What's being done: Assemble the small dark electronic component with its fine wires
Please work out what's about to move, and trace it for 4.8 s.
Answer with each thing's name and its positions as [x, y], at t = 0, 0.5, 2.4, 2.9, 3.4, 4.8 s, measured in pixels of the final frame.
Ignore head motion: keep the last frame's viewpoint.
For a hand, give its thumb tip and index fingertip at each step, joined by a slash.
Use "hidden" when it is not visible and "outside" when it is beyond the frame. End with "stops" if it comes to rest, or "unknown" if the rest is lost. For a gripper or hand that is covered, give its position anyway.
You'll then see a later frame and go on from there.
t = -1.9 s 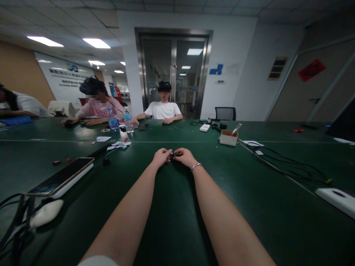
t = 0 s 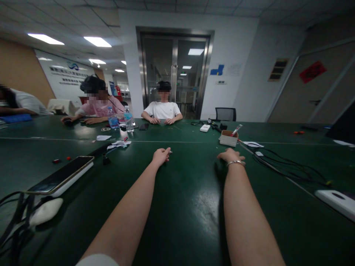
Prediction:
small black component with metal tip: [198, 156] [226, 158] stops
small black component with metal tip: [106, 160] [106, 160] hidden [171, 152] [173, 153] [174, 152]
left hand: [170, 148]/[169, 154] [176, 152]/[174, 155] [137, 157]/[139, 156] [176, 153]/[175, 152] [174, 150]/[173, 149] [170, 147]/[170, 156]
right hand: [219, 154]/[225, 151] [173, 157]/[173, 156] unknown

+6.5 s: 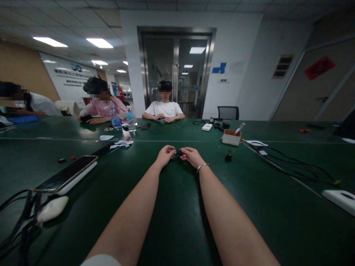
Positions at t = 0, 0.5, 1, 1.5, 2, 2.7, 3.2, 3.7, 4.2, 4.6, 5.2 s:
left hand: [176, 151]/[175, 149] [174, 147]/[175, 149] [177, 154]/[175, 149] [177, 151]/[175, 150] [177, 153]/[175, 148] [172, 146]/[175, 150] [173, 148]/[176, 152] [175, 151]/[175, 148] [175, 149]/[174, 155] [175, 147]/[173, 157] [174, 146]/[175, 153]

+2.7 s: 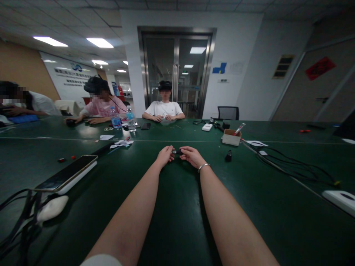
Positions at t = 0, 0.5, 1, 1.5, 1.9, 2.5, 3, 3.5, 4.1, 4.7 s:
left hand: [172, 146]/[175, 150] [174, 148]/[176, 151] [175, 151]/[175, 148] [175, 149]/[174, 155] [175, 147]/[173, 157] [174, 145]/[175, 153] [174, 149]/[173, 153] [173, 146]/[172, 157] [175, 151]/[175, 148] [175, 149]/[173, 152]

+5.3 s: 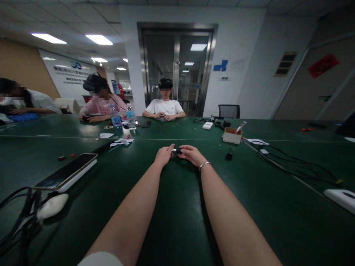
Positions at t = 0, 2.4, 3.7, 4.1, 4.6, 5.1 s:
small black component with metal tip: [229, 155] [219, 151] [179, 153] [177, 150] stops
small black component with metal tip: [177, 151] hidden hidden [103, 162] stops
left hand: [174, 144]/[173, 155] [107, 153]/[106, 153] unknown
right hand: [181, 151]/[180, 147] [214, 152]/[216, 152] [175, 156]/[175, 154] [174, 155]/[174, 152] [179, 152]/[177, 148] [180, 151]/[179, 147]

